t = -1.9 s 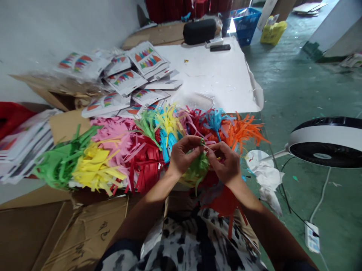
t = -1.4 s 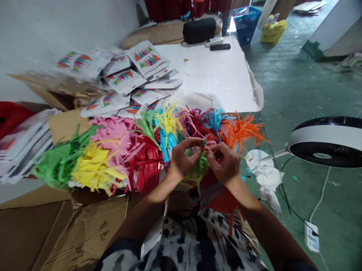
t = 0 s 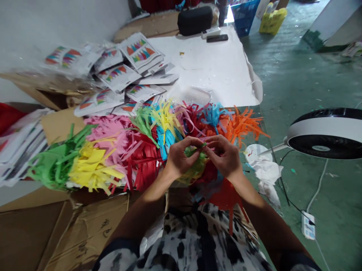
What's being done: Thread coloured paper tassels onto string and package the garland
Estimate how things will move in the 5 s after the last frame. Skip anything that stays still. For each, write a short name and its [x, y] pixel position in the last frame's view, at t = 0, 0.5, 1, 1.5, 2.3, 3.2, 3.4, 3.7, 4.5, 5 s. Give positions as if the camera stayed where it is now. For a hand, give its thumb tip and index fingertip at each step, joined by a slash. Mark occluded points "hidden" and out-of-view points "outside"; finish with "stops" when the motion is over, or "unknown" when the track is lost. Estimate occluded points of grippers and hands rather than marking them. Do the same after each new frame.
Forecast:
tassel garland on white string: [218, 187] [217, 187] [216, 187] [216, 189] [223, 187] [242, 200] [234, 201] [237, 199] [242, 193] [233, 192]
green paper tassel: [195, 164] [196, 168] [195, 170] [192, 169] [200, 171] [215, 186] [213, 189] [215, 179] [223, 176] [216, 173]
orange paper tassel: hidden hidden hidden hidden hidden hidden hidden hidden [236, 127] [244, 127]
left hand: [200, 151]/[204, 146] [203, 149]/[207, 146] [202, 151]/[208, 150] [198, 130]/[195, 132] [223, 164]/[222, 147] [239, 172]/[234, 171] [241, 176]/[238, 173] [238, 178]/[240, 168] [241, 135]/[238, 139] [243, 135]/[244, 141]
right hand: [205, 147]/[205, 145] [207, 148]/[207, 148] [206, 151]/[206, 150] [207, 155]/[203, 147] [236, 138]/[234, 141] [316, 137]/[298, 144] [264, 156]/[258, 162] [262, 150]/[257, 156] [264, 107]/[257, 116] [280, 123]/[274, 130]

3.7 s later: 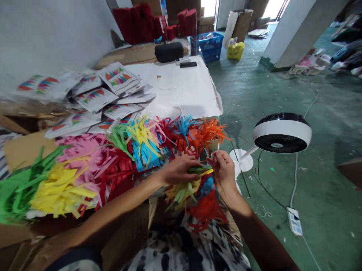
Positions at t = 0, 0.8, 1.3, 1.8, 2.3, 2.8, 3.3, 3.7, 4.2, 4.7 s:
tassel garland on white string: [202, 197] [193, 188] [193, 189] [190, 189] stops
green paper tassel: [184, 183] [179, 176] [179, 175] [174, 175] [175, 174] [175, 175] [175, 178] stops
orange paper tassel: hidden [202, 135] [206, 134] [189, 144] [186, 147] [184, 150] [184, 150] [186, 151] [183, 150] [182, 152]
left hand: [203, 178]/[207, 170] [207, 141]/[206, 145] [207, 141]/[208, 146] [197, 130]/[199, 126] [188, 132]/[189, 131] [185, 136]/[186, 136] [183, 137]/[182, 137] [189, 143]/[189, 139] [186, 142]/[184, 140] [186, 145]/[184, 143]
right hand: [216, 151]/[216, 157] [200, 118]/[201, 124] [217, 128]/[218, 134] [194, 133]/[195, 136] [189, 144]/[197, 152] [187, 147]/[191, 152] [186, 147]/[192, 154] [188, 146]/[192, 152] [189, 150]/[192, 159] [186, 151]/[194, 162]

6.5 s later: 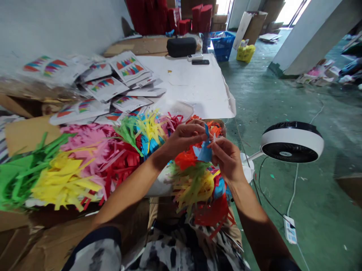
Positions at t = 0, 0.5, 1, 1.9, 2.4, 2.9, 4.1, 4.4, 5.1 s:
orange paper tassel: [186, 159] [183, 162] [184, 164] [185, 164] [182, 166] stops
blue paper tassel: [204, 150] [196, 155] [194, 156] [195, 156] [194, 158] stops
left hand: [211, 137]/[211, 139] [199, 139]/[201, 136] [200, 138]/[200, 139] [195, 139]/[192, 137] [199, 144]/[196, 139] [202, 145]/[198, 142] [201, 147]/[197, 142] [199, 147]/[196, 142] [200, 151]/[197, 144]
right hand: [213, 144]/[210, 148] [206, 147]/[205, 151] [205, 147]/[204, 152] [201, 150]/[199, 154] [204, 148]/[202, 152] [205, 147]/[204, 150] [204, 149]/[203, 153] stops

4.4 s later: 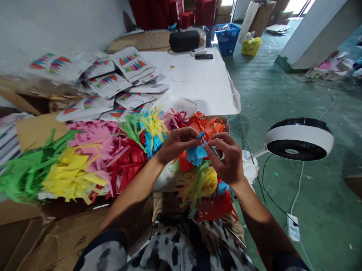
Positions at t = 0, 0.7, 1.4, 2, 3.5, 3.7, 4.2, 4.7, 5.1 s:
green paper tassel: [195, 181] [196, 179] [196, 180] [195, 181] [193, 178] [194, 176] stops
orange paper tassel: [185, 162] [185, 161] [185, 162] [187, 166] [186, 154] [184, 153] [182, 155] [179, 158] [180, 158]
red paper tassel: [177, 119] [177, 119] [177, 119] [177, 119] [175, 118] [183, 120] [183, 128] [175, 140] [176, 144]
left hand: [203, 143]/[199, 139] [204, 147]/[200, 140] [203, 146]/[199, 141] [205, 147]/[207, 146] [178, 118]/[179, 118] [183, 120]/[182, 118] [188, 123]/[189, 117] [191, 124]/[191, 125] [186, 132]/[190, 130]
right hand: [206, 146]/[206, 151] [205, 147]/[205, 151] [204, 146]/[204, 152] [203, 150]/[207, 142] [204, 141]/[206, 145] [201, 137]/[201, 140] [190, 131]/[192, 133] [186, 138]/[191, 141] [189, 142]/[188, 143]

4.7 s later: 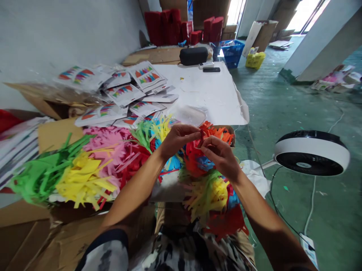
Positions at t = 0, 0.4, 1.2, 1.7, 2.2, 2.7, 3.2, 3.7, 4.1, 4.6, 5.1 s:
blue paper tassel: [205, 163] [206, 163] [206, 162] [206, 162] [207, 161] [206, 160] [214, 162] [209, 164] [207, 165] [204, 165] [204, 167]
red paper tassel: [195, 151] [193, 155] [193, 155] [194, 157] [194, 160] [193, 156] [199, 162] [191, 157] [190, 155] [186, 158] [187, 173]
pink paper tassel: hidden hidden hidden [179, 128] [179, 128] [179, 128] [179, 128] [179, 128] [178, 129] [178, 131] [187, 157]
left hand: [205, 135]/[204, 135] [198, 142]/[202, 140] [204, 138]/[203, 136] [208, 142]/[204, 138] [209, 146]/[208, 143] [200, 128]/[200, 131] [219, 156]/[221, 151] [183, 141]/[187, 142] [177, 132]/[178, 132] [179, 123]/[178, 123] [196, 139]/[197, 133]
right hand: [200, 148]/[204, 151] [200, 151]/[199, 153] [202, 144]/[203, 147] [209, 139]/[207, 142] [208, 141]/[206, 140] [210, 147]/[205, 140] [224, 134]/[221, 136] [210, 144]/[209, 148] [205, 147]/[205, 151] [203, 142]/[201, 143] [194, 149]/[192, 152]

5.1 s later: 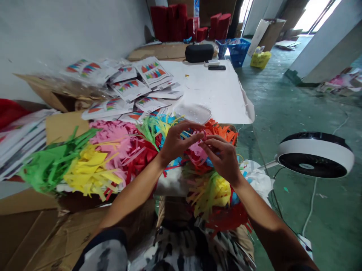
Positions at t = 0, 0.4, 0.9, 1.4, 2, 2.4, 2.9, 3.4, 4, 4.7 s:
left hand: [205, 135]/[205, 129] [204, 138]/[202, 135] [204, 141]/[202, 138] [202, 141]/[199, 139] [203, 139]/[205, 137] [203, 137]/[209, 138] [203, 137]/[200, 135] [207, 141]/[202, 141] [205, 141]/[202, 141] [209, 146]/[209, 136]
right hand: [202, 145]/[199, 147] [201, 146]/[198, 150] [199, 147]/[197, 150] [200, 146]/[198, 149] [203, 146]/[201, 148] [204, 145]/[203, 148] [209, 142]/[206, 145] [208, 141]/[206, 146] [208, 143]/[206, 150] [211, 144]/[212, 148]

